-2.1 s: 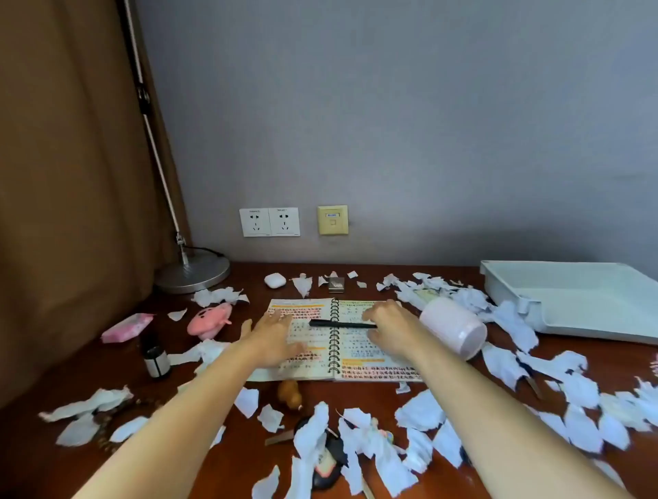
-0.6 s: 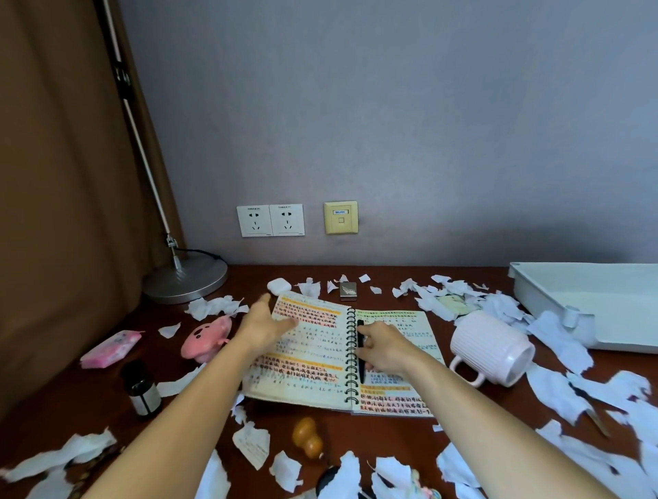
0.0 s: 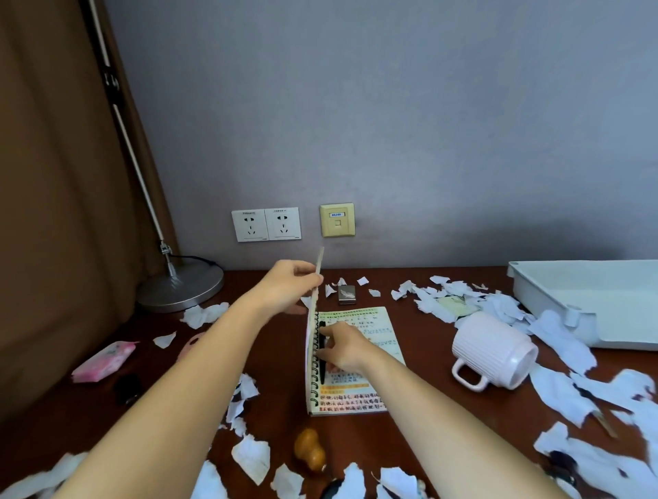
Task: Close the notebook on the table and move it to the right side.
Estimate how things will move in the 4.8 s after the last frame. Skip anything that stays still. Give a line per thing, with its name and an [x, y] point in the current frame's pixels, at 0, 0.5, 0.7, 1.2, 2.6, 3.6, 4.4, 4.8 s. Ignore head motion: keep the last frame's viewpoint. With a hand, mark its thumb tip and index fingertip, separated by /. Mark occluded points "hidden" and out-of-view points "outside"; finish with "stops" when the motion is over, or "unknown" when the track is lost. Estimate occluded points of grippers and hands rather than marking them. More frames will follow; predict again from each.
spiral notebook: [339, 365] [367, 352] [366, 355] [364, 357] [478, 304] outside outside outside
left hand: [320, 275]/[327, 272] [366, 317]/[353, 326] [370, 338]/[354, 316] [370, 348]/[344, 315] [465, 297]/[422, 223] outside outside outside
right hand: [318, 352]/[316, 333] [376, 318]/[369, 335] [397, 302]/[373, 323] [379, 335]/[383, 313] [482, 259]/[484, 241] outside outside outside

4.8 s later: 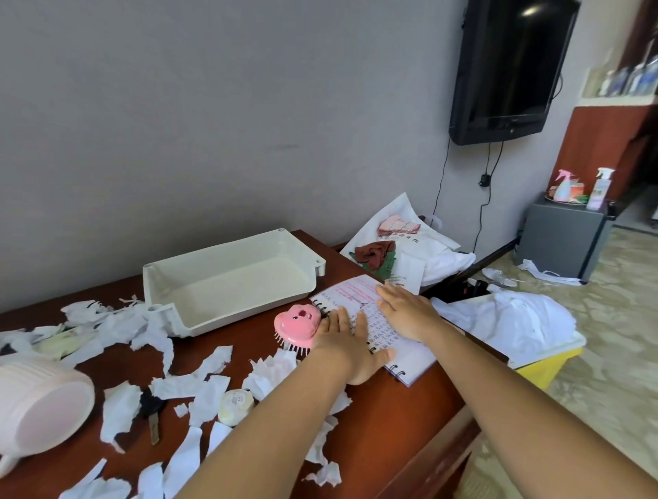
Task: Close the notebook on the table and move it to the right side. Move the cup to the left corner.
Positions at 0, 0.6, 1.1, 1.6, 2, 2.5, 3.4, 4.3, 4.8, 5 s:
pale pink ribbed mug: [37, 406] [37, 406] [37, 406] [32, 406] [43, 401] outside outside hidden hidden hidden
left hand: [390, 348]/[360, 309] [368, 336]/[350, 293] [102, 454]/[128, 362] outside outside outside outside unknown
right hand: [381, 297]/[378, 281] [358, 284]/[353, 261] [144, 334]/[153, 314] outside outside outside outside unknown

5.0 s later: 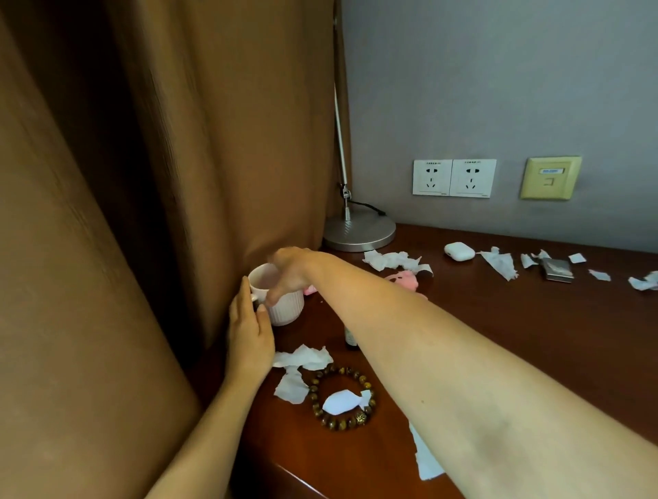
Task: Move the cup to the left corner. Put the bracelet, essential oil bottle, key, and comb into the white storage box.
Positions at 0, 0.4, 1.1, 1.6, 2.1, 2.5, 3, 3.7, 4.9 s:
brown bead bracelet: [342, 397] [342, 397] [346, 391] [344, 383] [378, 343] [546, 326] outside outside outside
small dark bottle with white label: [351, 337] [351, 337] [358, 326] [376, 334] [423, 317] outside outside outside outside
left hand: [261, 300]/[243, 274] [278, 312]/[259, 282] [348, 367]/[345, 363] [347, 345]/[341, 353] [382, 314]/[385, 320] [574, 283]/[586, 277] outside outside outside
right hand: [264, 306]/[271, 273] [300, 291]/[293, 261] [354, 325]/[347, 310] [369, 335]/[362, 319] [420, 324]/[411, 307] [657, 306]/[652, 282] outside outside outside

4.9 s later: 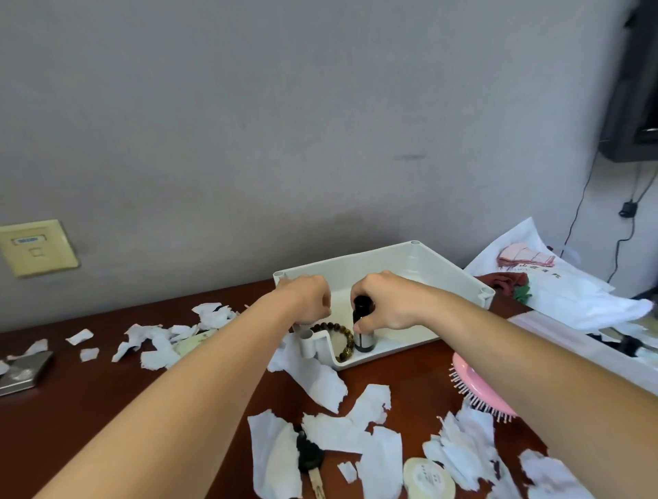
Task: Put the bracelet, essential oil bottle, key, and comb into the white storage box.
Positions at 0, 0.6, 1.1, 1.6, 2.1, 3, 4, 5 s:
key with black head: [311, 465] [311, 465] [311, 465] [313, 459] [304, 468] outside [322, 378] [384, 323]
small round wrapped soap: [429, 479] [429, 479] [429, 479] [409, 466] [401, 433] [399, 468] [428, 331] [407, 328]
left hand: [325, 305]/[326, 310] [325, 352]/[326, 337] [316, 483]/[309, 457] [326, 458]/[299, 413] [319, 458]/[295, 420] outside/[276, 471] [336, 322]/[340, 333] [372, 304]/[368, 298]
right hand: [351, 328]/[355, 313] [373, 346]/[362, 322] [429, 473]/[392, 447] [404, 497]/[374, 431] [392, 458]/[364, 404] [386, 494]/[390, 462] [423, 324]/[422, 314] [401, 318]/[400, 315]

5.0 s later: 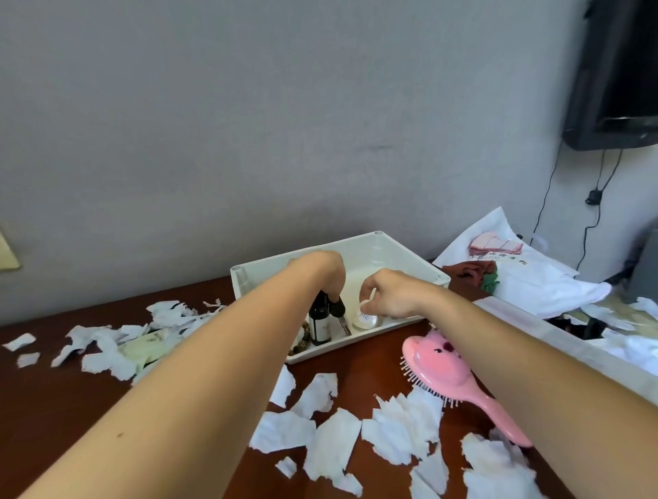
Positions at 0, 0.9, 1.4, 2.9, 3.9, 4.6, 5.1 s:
pink hairbrush: [452, 378] [452, 378] [466, 394] [427, 310] [292, 264] [294, 287] [295, 286]
small dark bottle with white label: outside outside outside [156, 456] [259, 289] [256, 291] [255, 281]
left hand: [332, 296]/[326, 290] [359, 275]/[343, 250] [319, 362]/[311, 326] [212, 378]/[210, 367] [263, 269]/[265, 263] [256, 268]/[251, 255] [162, 281]/[161, 249]
right hand: [359, 308]/[360, 305] [382, 300]/[379, 286] [429, 388]/[410, 335] [410, 291]/[397, 262] [272, 254]/[280, 245] [277, 288]/[269, 261] [188, 277]/[193, 262]

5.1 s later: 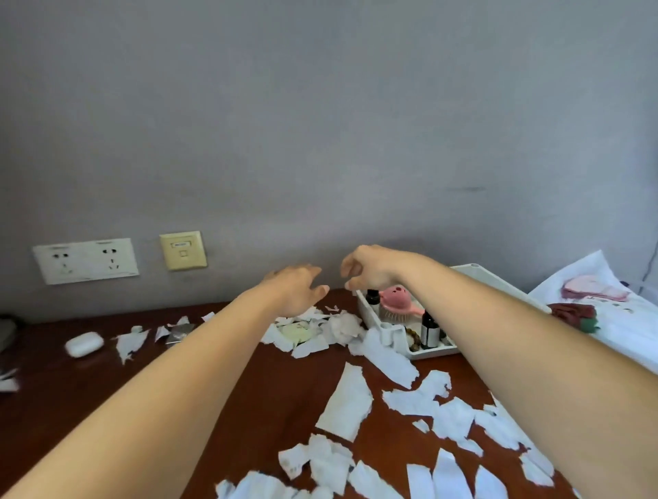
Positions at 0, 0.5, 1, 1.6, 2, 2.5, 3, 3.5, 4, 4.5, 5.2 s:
silver metal lighter: [180, 332] [180, 332] [180, 332] [180, 332] [181, 332] [188, 334] [196, 341] [199, 338] [201, 337] [217, 321] [384, 273]
pale yellow sachet: [298, 331] [298, 331] [295, 335] [292, 340] [293, 342] [288, 366] [287, 373] [291, 375] [298, 375] [321, 339] [452, 271]
left hand: [327, 284]/[320, 262] [225, 366]/[222, 335] [196, 363]/[166, 332] [209, 352]/[169, 319] [191, 325]/[164, 322] [189, 340]/[176, 332] [208, 334]/[188, 340] [212, 338]/[192, 333] [204, 335]/[200, 328] [221, 313]/[217, 308] [391, 259]/[382, 260]
right hand: [344, 283]/[341, 273] [295, 326]/[282, 326] [300, 338]/[293, 349] [286, 337]/[293, 323] [277, 349]/[297, 327] [277, 362]/[266, 332] [275, 356]/[258, 334] [277, 381]/[272, 362] [276, 375]/[286, 363] [302, 339]/[301, 325] [454, 257]/[441, 256]

